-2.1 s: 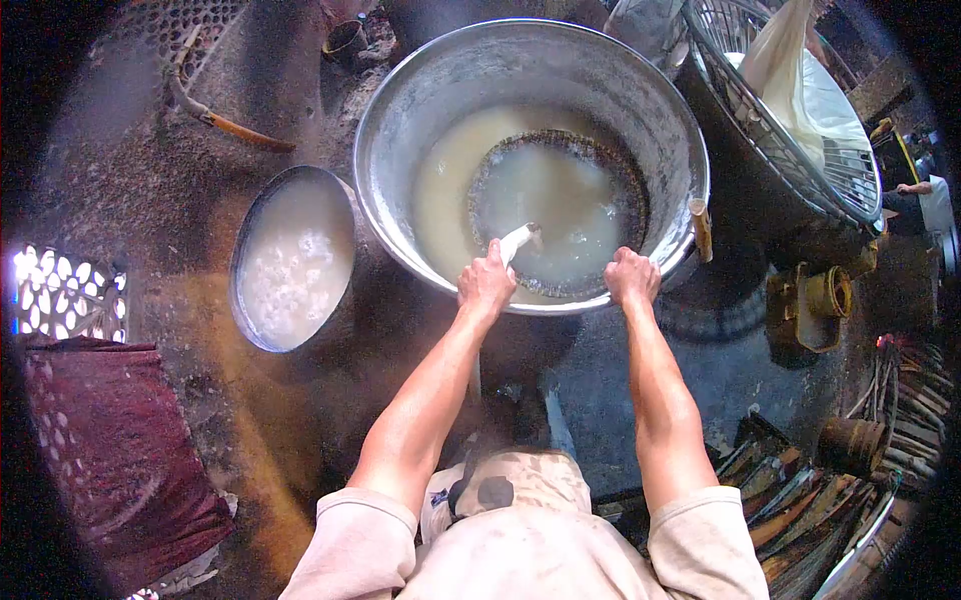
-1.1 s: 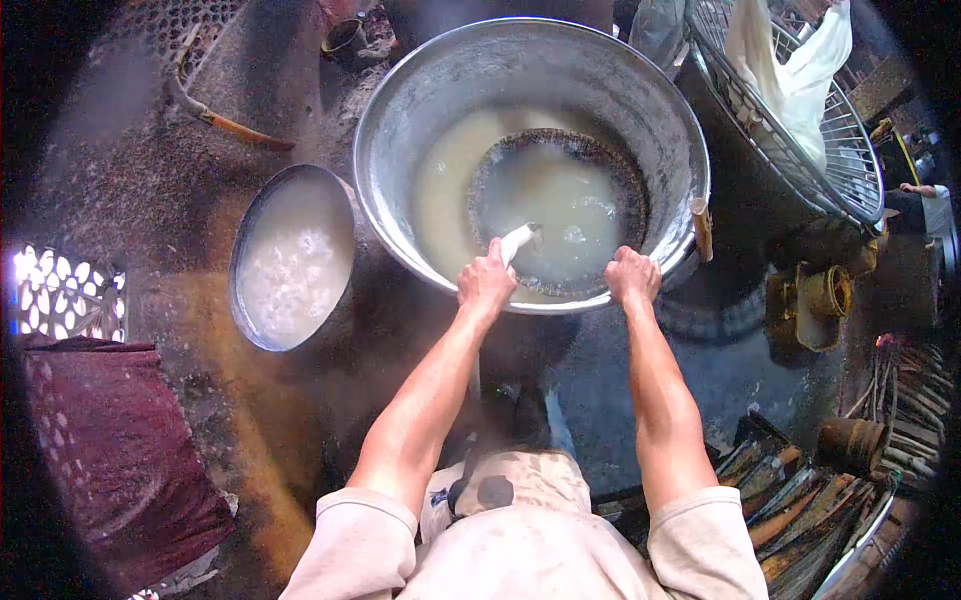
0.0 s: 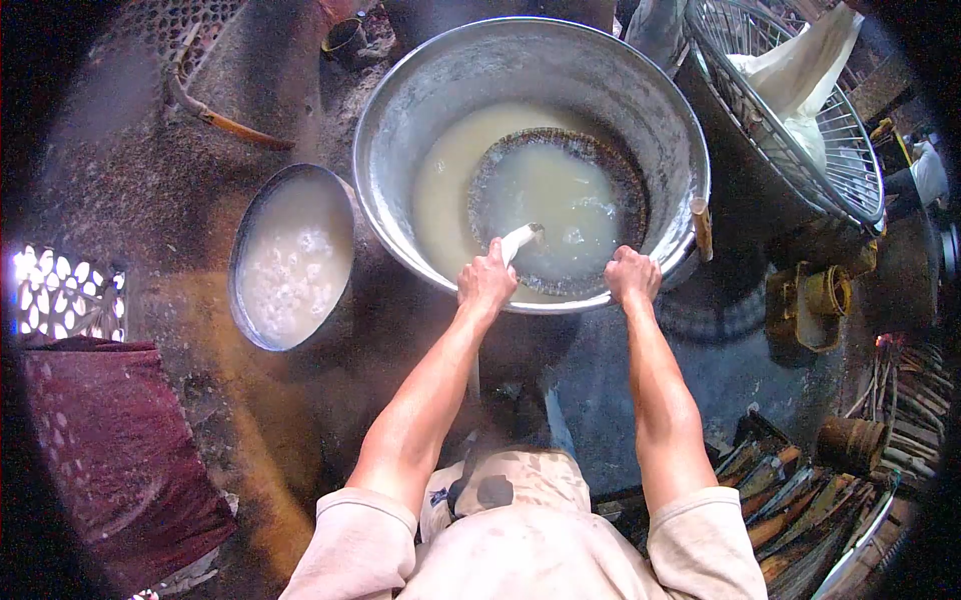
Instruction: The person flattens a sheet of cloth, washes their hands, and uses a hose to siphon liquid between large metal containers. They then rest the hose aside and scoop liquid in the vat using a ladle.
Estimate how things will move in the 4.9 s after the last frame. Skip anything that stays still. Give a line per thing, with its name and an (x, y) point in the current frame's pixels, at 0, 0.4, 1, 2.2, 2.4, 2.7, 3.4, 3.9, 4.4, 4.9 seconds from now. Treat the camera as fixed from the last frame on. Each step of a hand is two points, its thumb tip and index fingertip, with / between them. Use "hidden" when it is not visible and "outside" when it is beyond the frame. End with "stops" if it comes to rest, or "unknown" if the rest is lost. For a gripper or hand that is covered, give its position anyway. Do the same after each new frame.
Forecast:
left hand: (510, 267)/(496, 239) (508, 268)/(495, 241) (510, 268)/(496, 238) (508, 268)/(496, 245) (509, 268)/(495, 244) (509, 268)/(496, 245) (509, 270)/(496, 243) (510, 270)/(495, 246) (508, 271)/(495, 241) (489, 278)/(475, 241)

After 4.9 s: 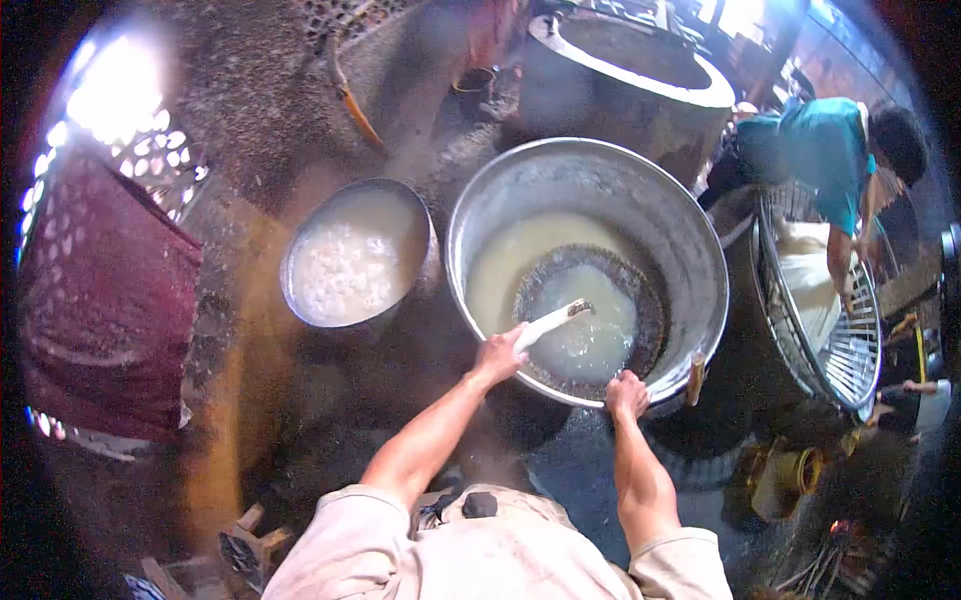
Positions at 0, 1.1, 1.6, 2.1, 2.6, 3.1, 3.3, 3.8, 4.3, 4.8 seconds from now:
white siphon hose: (533, 331) (318, 308) (313, 314) (280, 302) stops
metal ladle with wooden handle: (694, 382) (713, 369) (819, 246) (595, 281) (646, 302) (579, 345) (562, 312) (664, 323) (661, 309) (644, 313)
left hand: (522, 352)/(525, 320) (314, 324)/(307, 307) (319, 324)/(299, 320) (438, 276)/(430, 272) (454, 274)/(433, 284) (454, 274)/(432, 285) (456, 273)/(439, 280) stops
right hand: (620, 380)/(621, 381) (721, 364)/(714, 354) (741, 310)/(737, 295) (565, 319)/(569, 322) (649, 337)/(651, 337) (573, 379)/(577, 379) (554, 350)/(557, 351) (614, 364)/(618, 371) (626, 349)/(632, 352) (653, 345)/(664, 327)

